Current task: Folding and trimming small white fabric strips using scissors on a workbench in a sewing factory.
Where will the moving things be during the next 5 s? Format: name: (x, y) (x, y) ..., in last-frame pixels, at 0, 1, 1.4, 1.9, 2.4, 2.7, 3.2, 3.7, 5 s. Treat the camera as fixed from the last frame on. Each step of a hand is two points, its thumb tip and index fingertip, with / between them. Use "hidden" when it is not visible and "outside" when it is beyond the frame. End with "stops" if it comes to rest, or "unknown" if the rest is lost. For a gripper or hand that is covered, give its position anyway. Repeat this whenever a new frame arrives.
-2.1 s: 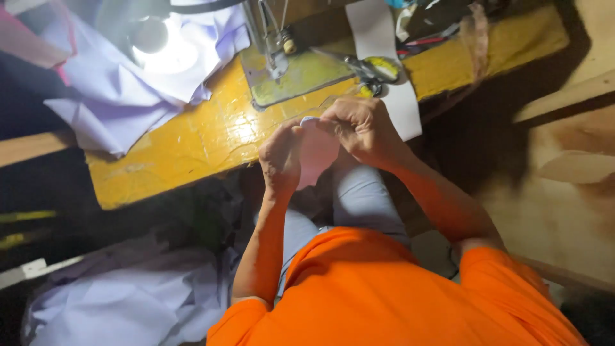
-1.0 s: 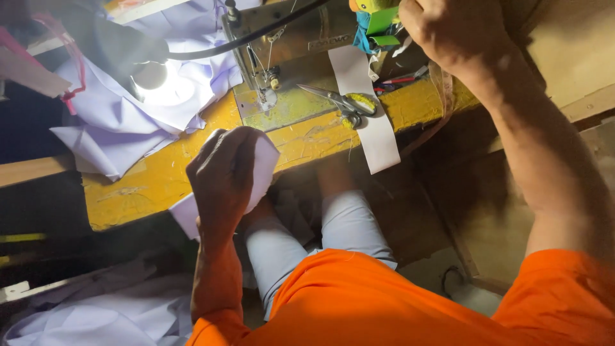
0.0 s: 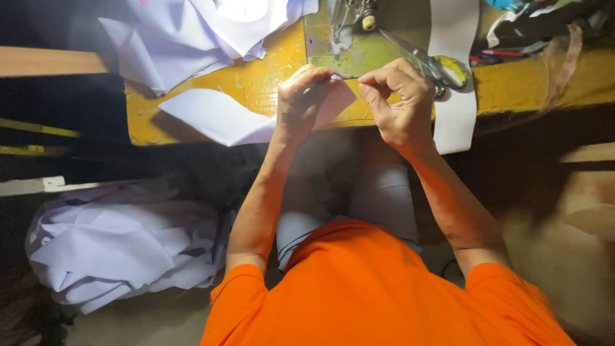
white fabric collar strip: (252, 125) (249, 127) (246, 124) (244, 125) (241, 123) (239, 123) (239, 124) (239, 124) (242, 129)
left hand: (332, 81)/(335, 77) (335, 87)/(333, 84) (341, 85)/(339, 89) (337, 86)/(341, 91) (341, 96)/(339, 96) (338, 95)/(337, 97) (338, 98)/(335, 95) (335, 97)/(331, 95) (335, 99)/(338, 100)
right hand: (363, 83)/(362, 84) (346, 84)/(344, 86) (355, 87)/(357, 92) (361, 88)/(355, 95) (345, 94)/(345, 94) (344, 96)/(345, 95) (342, 97)/(344, 97) (343, 96)/(344, 98) (340, 101)/(341, 101)

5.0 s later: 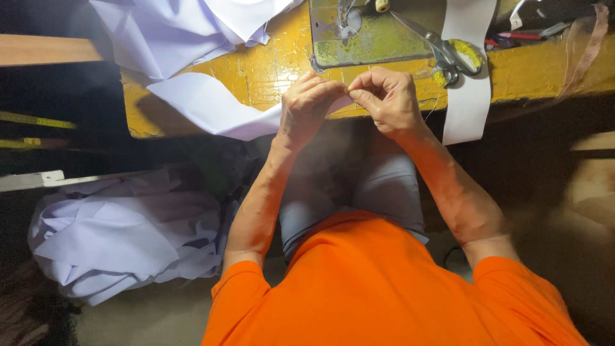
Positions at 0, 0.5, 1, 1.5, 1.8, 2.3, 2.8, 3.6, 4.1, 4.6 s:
white fabric collar strip: (246, 122) (246, 122) (247, 122) (246, 124) (246, 124) (247, 126) (248, 127) (247, 130) (248, 130) (249, 135)

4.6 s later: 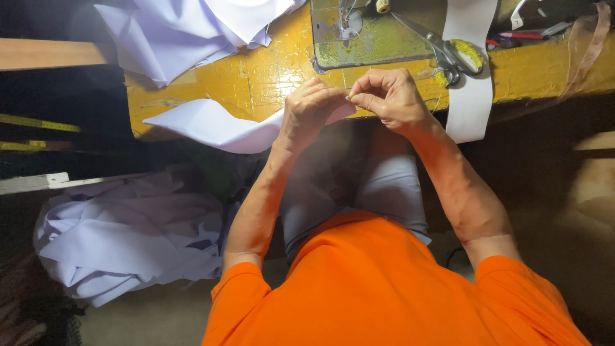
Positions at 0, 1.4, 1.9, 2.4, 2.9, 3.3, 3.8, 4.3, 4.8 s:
white fabric collar strip: (250, 136) (250, 138) (311, 131) (316, 121) (318, 118) (321, 123) (365, 182) (363, 192) (345, 131)
scissors with yellow-wrapped handle: (446, 51) (446, 51) (465, 54) (408, 67) (390, 130) (386, 138) (404, 115) (406, 117) (417, 142)
left hand: (348, 96)/(350, 98) (329, 99)/(331, 94) (317, 82)/(319, 76) (307, 69)/(315, 67) (307, 69)/(314, 67) (309, 71)/(316, 69) (382, 162)/(383, 160) (378, 173)/(377, 171) (333, 90)/(336, 90)
right hand: (348, 99)/(349, 99) (375, 39)/(380, 44) (422, 26)/(422, 33) (414, 58)/(407, 68) (376, 111)/(376, 129) (374, 113)/(368, 126) (402, 94)/(389, 103) (386, 112)/(388, 117) (409, 123)/(405, 128)

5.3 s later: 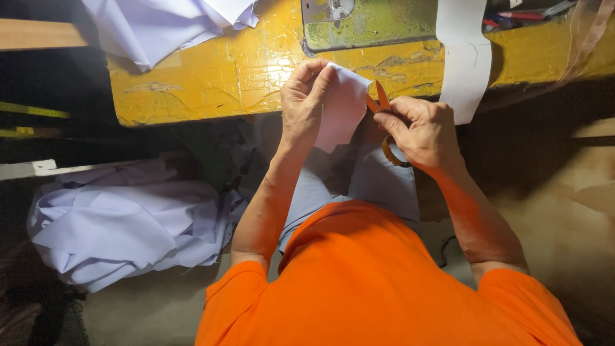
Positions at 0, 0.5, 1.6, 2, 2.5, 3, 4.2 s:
white fabric collar strip: (341, 108) (352, 113) (356, 122) (357, 133) (356, 130) (356, 133) (358, 139)
left hand: (330, 71)/(334, 69) (354, 96)/(355, 88) (349, 103)/(352, 104) (351, 110)/(353, 107) (349, 107)/(353, 105) (348, 113)/(353, 110) (357, 113)/(365, 103)
right hand: (378, 116)/(388, 123) (374, 111)/(385, 120) (374, 121)/(385, 127) (372, 125)/(381, 134) (381, 121)/(389, 130) (369, 125)/(380, 134) (375, 125)/(383, 138)

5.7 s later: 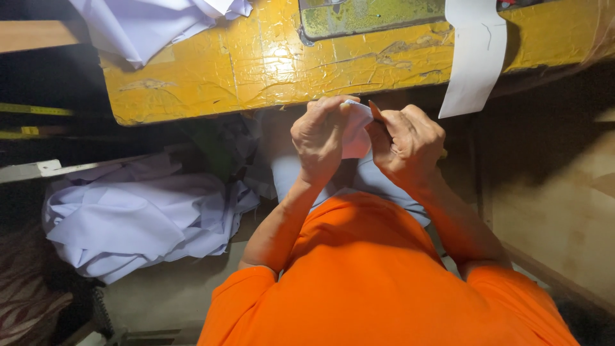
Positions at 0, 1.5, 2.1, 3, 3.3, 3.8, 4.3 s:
white fabric collar strip: (356, 131) (350, 95) (355, 131) (340, 113) (320, 91) (318, 89) (328, 80)
scissors with yellow-wrapped handle: (379, 117) hidden (456, 18) stops
left hand: (349, 109)/(351, 102) (334, 89)/(334, 84) (357, 112)/(357, 117) (327, 99)/(331, 96) (322, 101)/(330, 105) (321, 100)/(325, 102) (266, 106)/(268, 97)
right hand: (369, 116)/(380, 124) (410, 8)/outside (366, 77)/(362, 73) (348, 87)/(347, 75) (348, 91)/(350, 87) (355, 86)/(356, 109) (422, 65)/(416, 86)

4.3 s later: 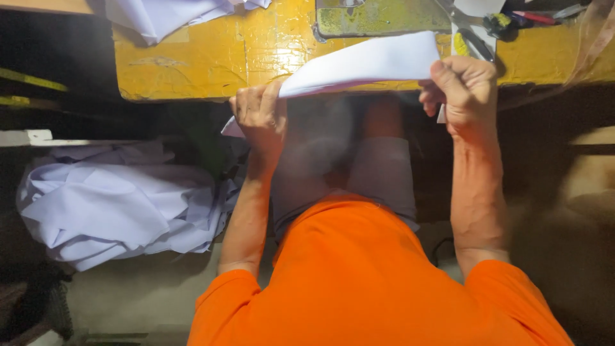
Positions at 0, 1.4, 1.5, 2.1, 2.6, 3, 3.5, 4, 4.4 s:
white fabric collar strip: (341, 69) (351, 123) (355, 130) (368, 152) (351, 115) (336, 98) (340, 81) (342, 86) (345, 86)
scissors with yellow-wrapped handle: (462, 27) (462, 27) (462, 27) (462, 27) outside outside (394, 106) (384, 101) (380, 101)
left hand: (277, 90)/(281, 80) (342, 96)/(332, 88) (343, 101)/(336, 82) (333, 89)/(358, 80) (339, 88)/(346, 78) (330, 64)/(332, 59) (322, 41)/(329, 44) (326, 45)/(334, 48) (322, 45)/(331, 48)
right hand: (430, 63)/(422, 83) (349, 98)/(345, 95) (348, 99)/(346, 94) (353, 97)/(351, 112) (442, 18)/(459, 6) (468, 9)/outside (388, 96)/(389, 97) (376, 95)/(382, 101) (371, 98)/(384, 103)

